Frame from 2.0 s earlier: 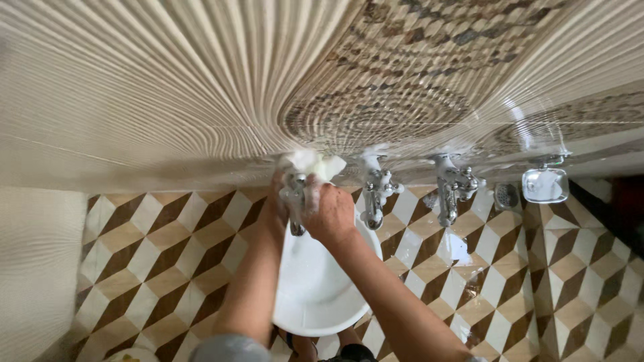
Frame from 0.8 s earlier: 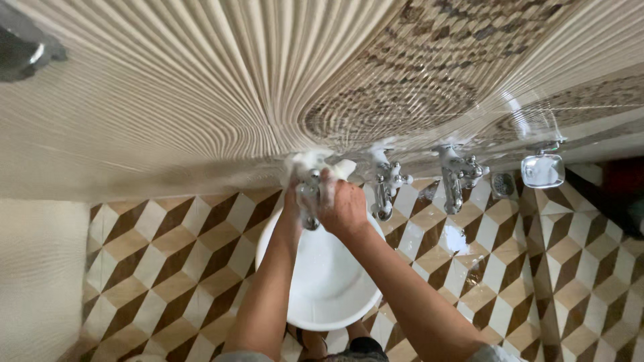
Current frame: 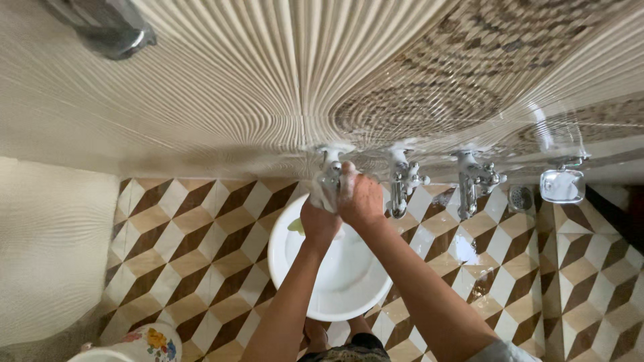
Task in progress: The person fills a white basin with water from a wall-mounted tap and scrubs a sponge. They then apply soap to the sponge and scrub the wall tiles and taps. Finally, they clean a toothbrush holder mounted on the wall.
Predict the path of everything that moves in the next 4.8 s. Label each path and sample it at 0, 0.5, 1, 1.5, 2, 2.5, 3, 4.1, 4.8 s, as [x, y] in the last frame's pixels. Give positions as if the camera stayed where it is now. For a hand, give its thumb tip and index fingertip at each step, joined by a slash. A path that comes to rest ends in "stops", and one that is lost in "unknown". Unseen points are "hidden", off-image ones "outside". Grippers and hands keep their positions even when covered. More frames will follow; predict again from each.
soapy pale green mesh sponge: [320, 195] [319, 189] [316, 177] [317, 179] [311, 195] [322, 224] [323, 232] [346, 228] [350, 177]
left hand: [342, 192]/[331, 176] [340, 187]/[332, 173] [338, 178]/[333, 167] [333, 171]/[329, 163] [327, 191]/[320, 185] [305, 208]/[318, 200] [311, 211]/[320, 208] [334, 218]/[342, 222] [350, 152]/[336, 147]
right hand: [337, 175]/[344, 180] [327, 183]/[349, 156] [323, 184]/[343, 162] [321, 186]/[340, 168] [322, 183]/[338, 165] [359, 251]/[360, 246] [334, 210]/[330, 207] [357, 232]/[356, 224] [330, 176]/[336, 164]

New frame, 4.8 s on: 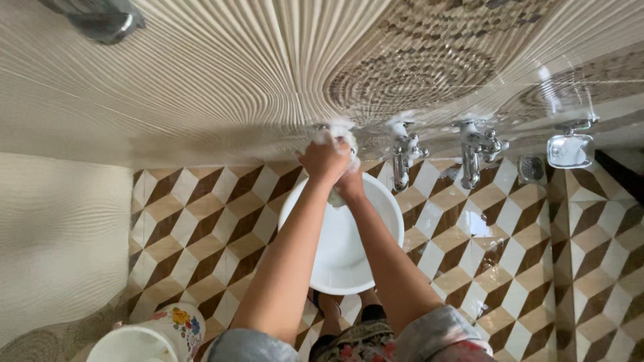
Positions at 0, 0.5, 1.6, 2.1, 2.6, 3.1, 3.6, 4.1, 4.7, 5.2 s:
soapy pale green mesh sponge: [346, 169] [347, 177] [350, 161] [342, 182] [346, 182] [408, 130] [417, 136] [486, 133] [497, 137] [482, 143]
left hand: [345, 144]/[331, 140] [342, 146]/[330, 144] [336, 137]/[326, 136] [336, 132]/[325, 130] [338, 131]/[325, 128] [371, 168]/[366, 147] [385, 196]/[382, 199] [429, 176]/[432, 175] [439, 172]/[444, 180] [446, 167]/[447, 169]
right hand: [327, 169]/[333, 157] [328, 181]/[337, 168] [328, 167]/[329, 154] [317, 203]/[330, 170] [333, 188]/[333, 177] [398, 155]/[396, 130] [410, 135]/[412, 125] [472, 165]/[487, 124] [479, 161]/[484, 143] [479, 153]/[468, 142]

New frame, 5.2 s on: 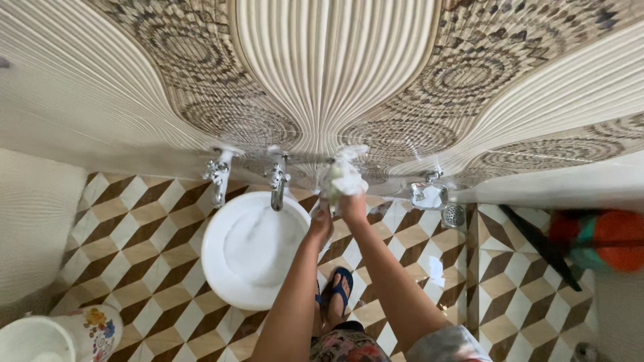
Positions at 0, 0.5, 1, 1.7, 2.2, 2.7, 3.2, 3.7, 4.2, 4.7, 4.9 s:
soapy pale green mesh sponge: [344, 181] [354, 195] [420, 193] [414, 200] [409, 227] [391, 208] [476, 224] [554, 271] outside outside outside
left hand: [322, 194]/[331, 197] [327, 181]/[323, 180] [382, 201]/[381, 199] [390, 195]/[389, 184] [379, 196]/[381, 186] [378, 200]/[388, 198] [452, 199]/[467, 204] [592, 230]/[576, 241] outside outside outside
right hand: [341, 188]/[335, 178] [355, 190]/[352, 177] [396, 201]/[407, 197] [414, 194]/[410, 192] [404, 223]/[407, 217] [382, 213]/[385, 193] [494, 239]/[488, 214] outside outside outside outside

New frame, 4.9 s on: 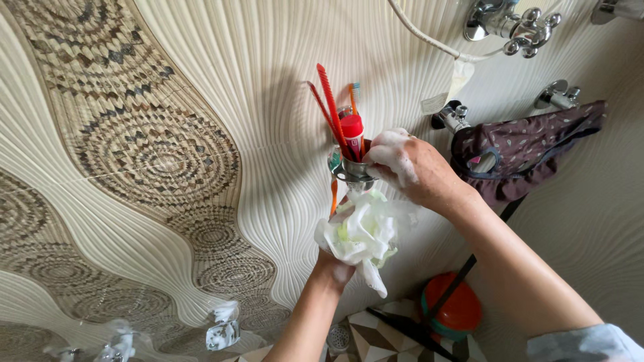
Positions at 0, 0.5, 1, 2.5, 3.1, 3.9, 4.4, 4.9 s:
soapy pale green mesh sponge: [362, 232] [367, 254] [363, 269] [345, 281] [347, 281] [343, 282] stops
steel cup with combs and toiletries: [357, 168] [376, 147] [345, 229] [330, 239] [331, 241] [330, 241] stops
pink and white toothbrush: [381, 183] [381, 183] [381, 183] [381, 183] [393, 160] [339, 184] [324, 198] [326, 202]
orange toothbrush with green bristles: [334, 189] [334, 189] [334, 189] [334, 189] [334, 189] [334, 189] [334, 189] [355, 180]
left hand: [348, 203]/[361, 188] [366, 224]/[362, 210] [361, 239]/[344, 218] [342, 243]/[325, 239] [343, 245]/[324, 241] [343, 240]/[327, 227] [338, 243]/[318, 238] [340, 243]/[322, 243]
right hand: [370, 173]/[369, 162] [394, 149]/[390, 139] [356, 232]/[354, 224] [401, 126]/[400, 112] [386, 137]/[391, 129] [334, 150]/[336, 148] [359, 145]/[370, 134] [348, 141]/[352, 137]

